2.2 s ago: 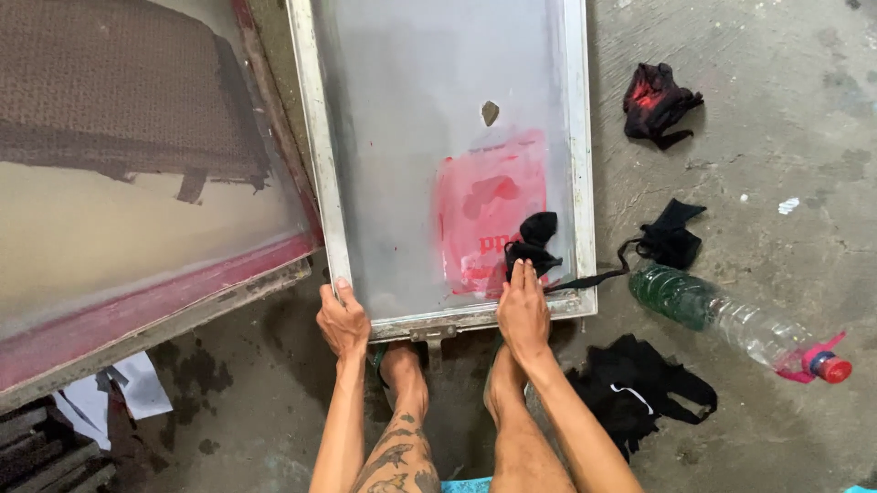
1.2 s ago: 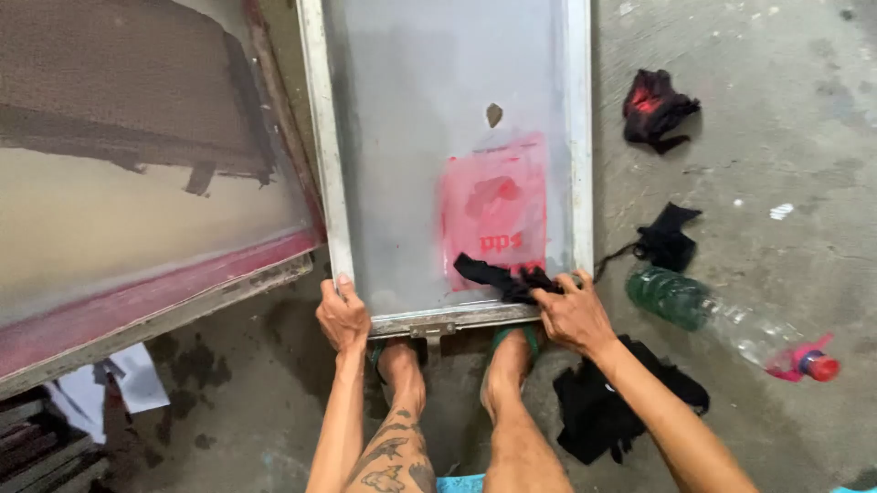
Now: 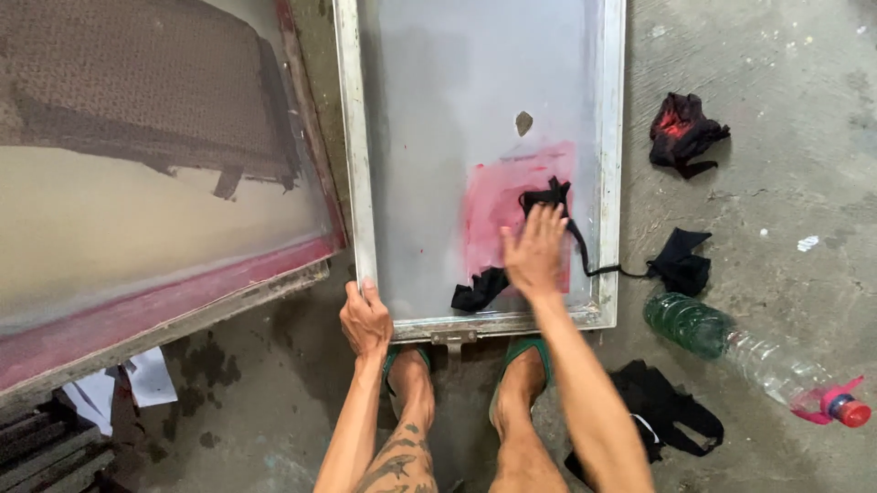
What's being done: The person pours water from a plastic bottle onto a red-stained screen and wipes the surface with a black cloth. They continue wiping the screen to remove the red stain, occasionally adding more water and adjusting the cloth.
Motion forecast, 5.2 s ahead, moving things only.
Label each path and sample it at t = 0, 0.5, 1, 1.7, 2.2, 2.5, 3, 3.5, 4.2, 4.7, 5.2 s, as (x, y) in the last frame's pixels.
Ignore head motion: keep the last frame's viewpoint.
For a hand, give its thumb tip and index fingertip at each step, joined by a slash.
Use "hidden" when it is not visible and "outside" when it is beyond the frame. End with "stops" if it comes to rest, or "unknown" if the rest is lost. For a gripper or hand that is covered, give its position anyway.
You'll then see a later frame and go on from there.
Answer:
black cloth with long strap: (534, 219) (491, 221) (475, 186) (500, 270) (517, 249) (516, 243) (563, 174) (536, 193) (499, 293) (569, 290) (559, 184)
right hand: (497, 241)/(526, 210) (467, 234)/(493, 203) (435, 198)/(463, 170) (499, 308)/(486, 284) (532, 238)/(526, 229) (503, 263)/(503, 232) (545, 195)/(546, 170) (529, 217)/(524, 190) (492, 311)/(473, 300) (568, 307)/(543, 290) (550, 202)/(549, 175)

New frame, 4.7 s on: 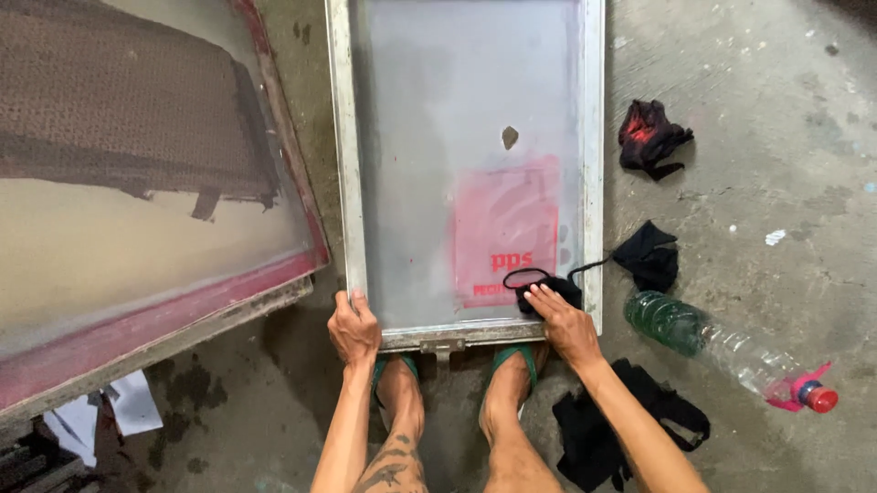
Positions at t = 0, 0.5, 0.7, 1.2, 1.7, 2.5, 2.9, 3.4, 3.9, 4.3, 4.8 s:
black cloth with long strap: (550, 293) (536, 190) (488, 213) (418, 182) (416, 169) (430, 279) (432, 263) (423, 251) (432, 265) (422, 259) (416, 274)
right hand: (549, 310)/(525, 293) (527, 208)/(526, 182) (482, 227)/(470, 204) (404, 181)/(395, 174) (408, 180)/(396, 174) (435, 287)/(423, 286) (436, 268)/(425, 260) (418, 267)/(413, 261) (431, 277)/(431, 258) (422, 275)/(422, 262) (406, 274)/(405, 277)

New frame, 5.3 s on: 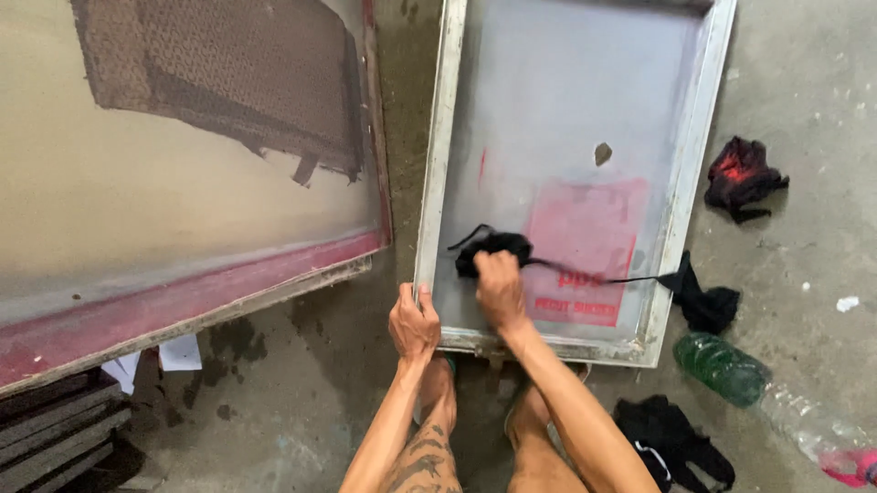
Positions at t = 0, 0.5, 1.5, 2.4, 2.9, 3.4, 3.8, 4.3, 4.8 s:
silver-framed printing screen with red stain: (566, 164) (562, 169) (568, 169) (563, 178) (563, 178) (663, 199) (532, 142) (475, 128) (537, 161)
black cloth with long strap: (493, 252) (533, 178) (493, 150) (767, 318) (728, 315) (850, 374) (636, 279) (623, 270) (690, 274)
left hand: (420, 294)/(417, 299) (421, 296)/(418, 300) (420, 302)/(419, 306) (593, 271)/(595, 263) (693, 269)/(661, 249) (871, 180)/(807, 149) (465, 218)/(466, 198) (345, 133)/(345, 165) (408, 200)/(412, 220)
right hand: (484, 273)/(476, 274) (516, 184)/(531, 174) (485, 178)/(473, 161) (778, 327)/(817, 337) (711, 329)/(746, 340) (838, 378)/outside (630, 284)/(646, 275) (618, 270)/(633, 264) (680, 283)/(698, 277)

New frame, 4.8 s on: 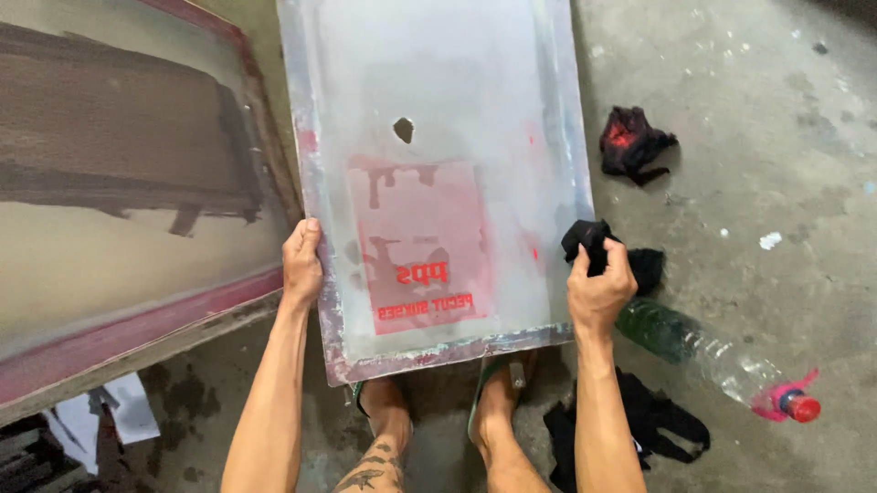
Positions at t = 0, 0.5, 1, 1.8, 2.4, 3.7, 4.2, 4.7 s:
silver-framed printing screen with red stain: (441, 164) (454, 171) (453, 172) (456, 166) (456, 171) stops
black cloth with long strap: (589, 244) (521, 248) (431, 284) (403, 301) (390, 298) (423, 193) (480, 285) (458, 285)
left hand: (317, 225)/(326, 243) (335, 232)/(343, 231) (332, 241)/(341, 237) (331, 247)/(340, 236) (333, 249)/(341, 237) stops
right hand: (584, 254)/(595, 245) (507, 266)/(497, 252) (400, 322)/(410, 278) (382, 370)/(382, 316) (361, 362)/(372, 309) (388, 226)/(403, 190) (462, 300)/(464, 274) (478, 268)/(462, 260)

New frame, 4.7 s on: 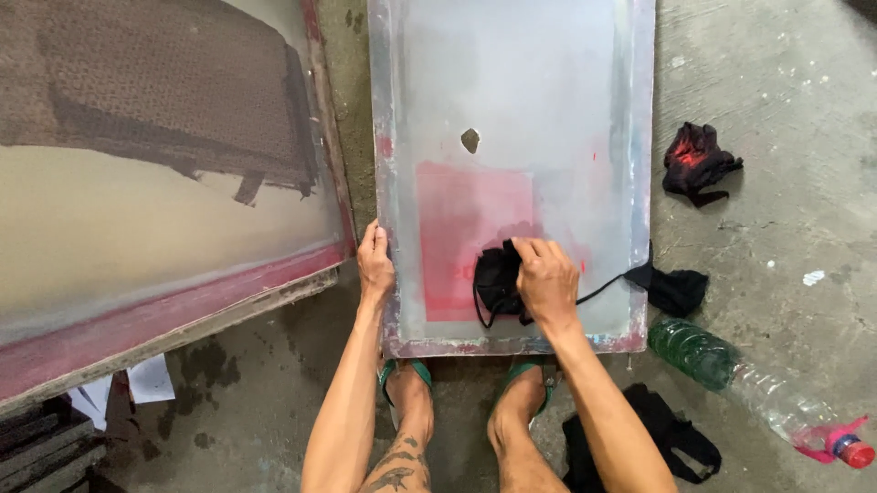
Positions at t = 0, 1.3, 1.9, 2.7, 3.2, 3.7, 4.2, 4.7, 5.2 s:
black cloth with long strap: (504, 281) (539, 283) (584, 298) (594, 161) (585, 160) (533, 252) (482, 307) (620, 298) (590, 303)
clear plastic bottle with red cap: (754, 385) (754, 385) (754, 385) (754, 385) (754, 385) (754, 385) (754, 385) (754, 385) (778, 386)
left hand: (374, 233)/(383, 220) (380, 232)/(386, 218) (381, 231)/(387, 215) (378, 233)/(385, 217) (380, 235)/(387, 218) (378, 235)/(385, 220) (443, 277)/(439, 254) (587, 314)/(609, 305) (584, 309)/(578, 314)
right hand: (527, 266)/(512, 256) (525, 296)/(521, 269) (585, 289)/(578, 274) (604, 169)/(597, 154) (596, 169)/(589, 155) (546, 263)/(533, 250) (622, 297)/(631, 285) (604, 315)/(614, 316) (793, 379)/outside

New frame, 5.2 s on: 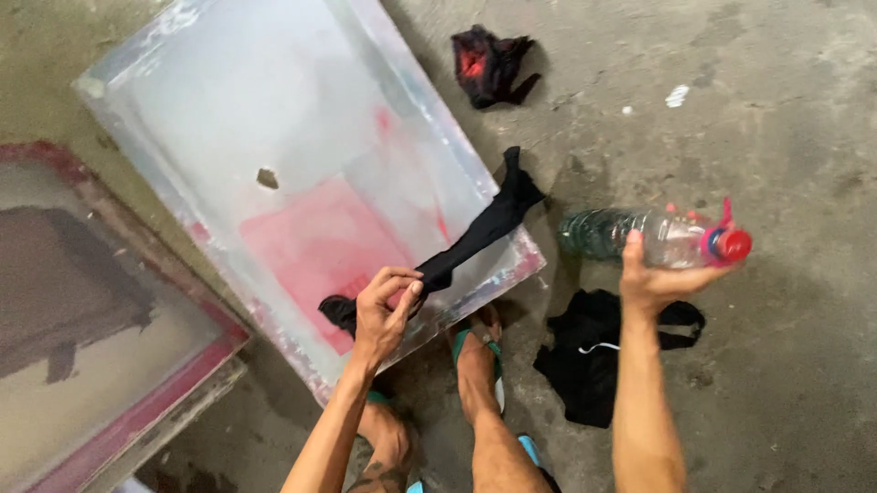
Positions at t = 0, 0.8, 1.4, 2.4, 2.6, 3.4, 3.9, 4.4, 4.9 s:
black cloth with long strap: (436, 268) (434, 271) (453, 258) (453, 242) (449, 238) (411, 265) (406, 269) (400, 267) (369, 169)
clear plastic bottle with red cap: (651, 238) (579, 307) (541, 302) (536, 298) (542, 293) (615, 264) (629, 229) (648, 219) (646, 210)
left hand: (419, 283)/(422, 288) (507, 206)/(493, 192) (469, 240)/(449, 220) (452, 224)/(458, 215) (429, 234)/(430, 227) (475, 258)/(455, 221) (471, 255)/(440, 220) (465, 258)/(437, 221) (414, 148)/(382, 110)
right hand: (642, 232)/(734, 232) (549, 324)/(587, 259) (505, 312)/(514, 244) (490, 296)/(510, 239) (504, 300)/(518, 230) (589, 256)/(654, 214) (609, 234)/(699, 219) (635, 228)/(724, 243) (512, 240)/(522, 238)

